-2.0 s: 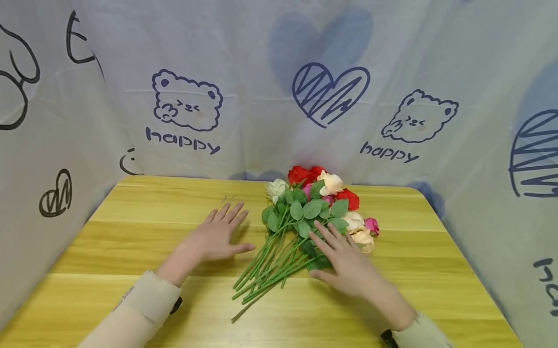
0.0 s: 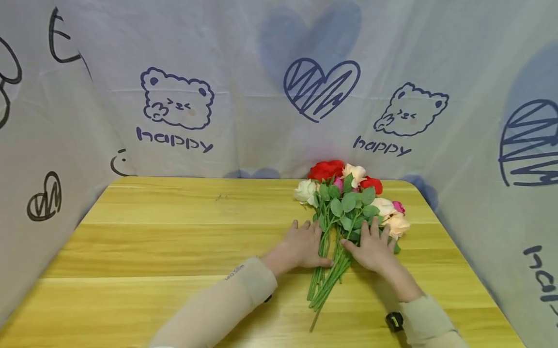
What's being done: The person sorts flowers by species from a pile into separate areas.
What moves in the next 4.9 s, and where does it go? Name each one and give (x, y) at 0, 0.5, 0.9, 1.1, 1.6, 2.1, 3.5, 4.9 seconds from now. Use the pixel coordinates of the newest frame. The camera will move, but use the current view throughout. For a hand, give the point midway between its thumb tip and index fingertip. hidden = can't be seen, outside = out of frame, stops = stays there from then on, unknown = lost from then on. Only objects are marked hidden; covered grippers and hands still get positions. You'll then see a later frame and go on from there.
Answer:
bunch of mixed artificial flowers: (344, 217) (369, 216) (376, 213) (376, 213) (380, 212) stops
peach rose with leafy stem: (388, 234) (411, 227) (417, 219) (418, 217) (417, 212) (414, 207) (416, 221) (420, 223)
peach rose with curved leafy stem: (346, 201) (370, 201) (375, 198) (373, 198) (378, 198) stops
left hand: (323, 239) (358, 234) (363, 233) (365, 233) (376, 236) (382, 238) (373, 240) (369, 237)
right hand: (348, 226) (373, 226) (379, 221) (382, 221) (380, 216) (383, 215) (404, 234) (410, 228)

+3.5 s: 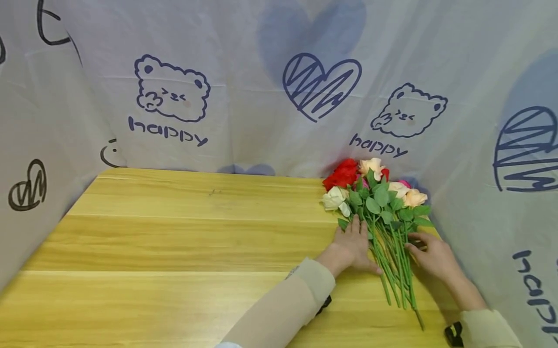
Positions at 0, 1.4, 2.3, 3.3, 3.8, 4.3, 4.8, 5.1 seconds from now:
peach rose with leafy stem: (410, 222) (414, 225) (348, 179) (292, 184) (283, 182) (249, 174) (189, 176) (156, 183)
left hand: (367, 241) (364, 238) (317, 214) (284, 219) (277, 215) (246, 209) (192, 209) (160, 212)
right hand: (398, 235) (404, 230) (338, 189) (287, 193) (291, 193) (324, 199) (359, 220) (366, 228)

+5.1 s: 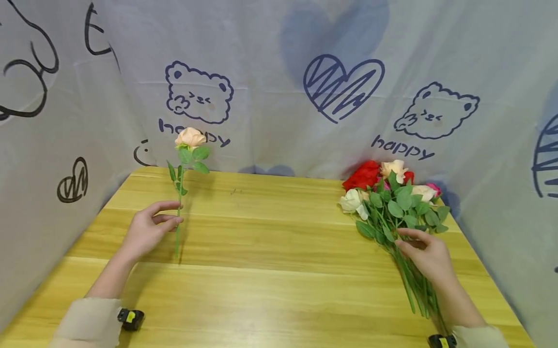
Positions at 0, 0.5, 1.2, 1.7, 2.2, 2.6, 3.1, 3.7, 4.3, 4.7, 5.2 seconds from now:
peach rose with leafy stem: (182, 181) (140, 190) (129, 199) stops
peach rose with curved leafy stem: (398, 205) (398, 205) (398, 205) (398, 211) (402, 212) (408, 199) (386, 182) (352, 177) (328, 173) stops
left hand: (185, 208) (143, 215) (127, 223) (127, 223) (124, 220) (143, 196) (217, 186) (287, 203) (302, 227) stops
right hand: (388, 232) (387, 239) (385, 247) (386, 245) (387, 241) (385, 228) (362, 213) (329, 205) (305, 199) stops

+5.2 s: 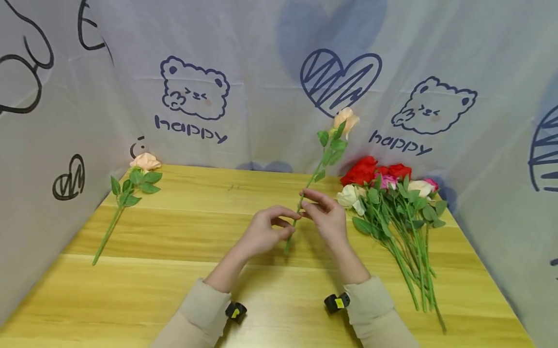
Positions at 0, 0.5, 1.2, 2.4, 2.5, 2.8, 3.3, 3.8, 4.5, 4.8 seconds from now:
peach rose with curved leafy stem: (321, 168) (292, 162) (225, 162) (139, 192) (137, 194) (136, 196) (137, 200) stops
left hand: (295, 222) (269, 219) (205, 221) (125, 242) (121, 243) (121, 243) (121, 243) (120, 243) (121, 241) (139, 222)
right hand: (300, 196) (316, 198) (368, 209) (384, 224) (384, 225) (384, 227) (383, 229) (382, 227) (384, 223) (384, 217)

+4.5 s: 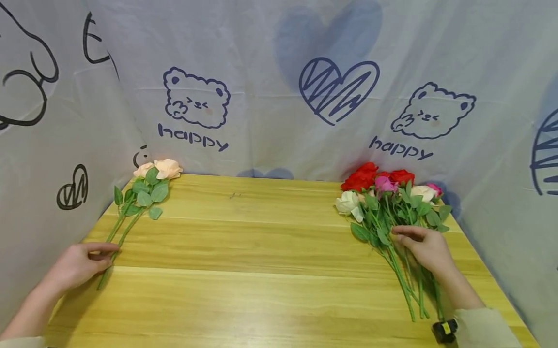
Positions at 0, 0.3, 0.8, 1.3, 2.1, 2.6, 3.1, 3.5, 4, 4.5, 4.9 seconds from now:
pink rosebud on thin stem: (389, 213) (388, 209) (380, 196) (344, 190) (312, 193) (306, 198) (303, 202) (280, 200) (238, 198) (206, 197) (202, 201)
left hand: (123, 248) (141, 229) (207, 207) (260, 211) (300, 233) (300, 236) (295, 239) (275, 235) (237, 227) (209, 224) (200, 230)
right hand: (386, 228) (386, 223) (371, 209) (337, 202) (305, 205) (300, 208) (298, 210) (319, 209) (370, 220) (384, 241) (382, 247)

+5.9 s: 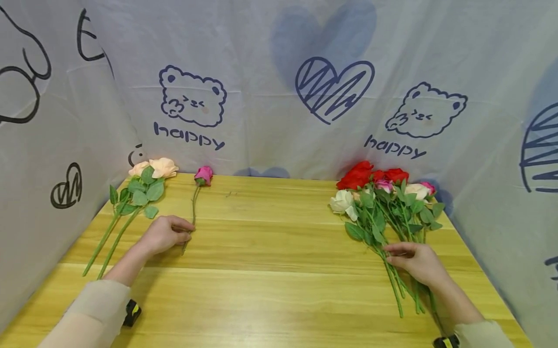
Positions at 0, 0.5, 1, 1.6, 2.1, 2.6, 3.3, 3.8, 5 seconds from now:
red rose with leafy stem: (375, 208) (374, 212) (378, 213) (382, 201) (371, 174) (332, 170) (303, 177) (297, 188) (286, 214)
left hand: (195, 231) (195, 229) (195, 226) (216, 213) (279, 213) (303, 225) (295, 230) (291, 237) (287, 263)
right hand: (377, 250) (377, 249) (380, 245) (382, 232) (362, 210) (321, 201) (296, 206) (292, 210) (284, 232)

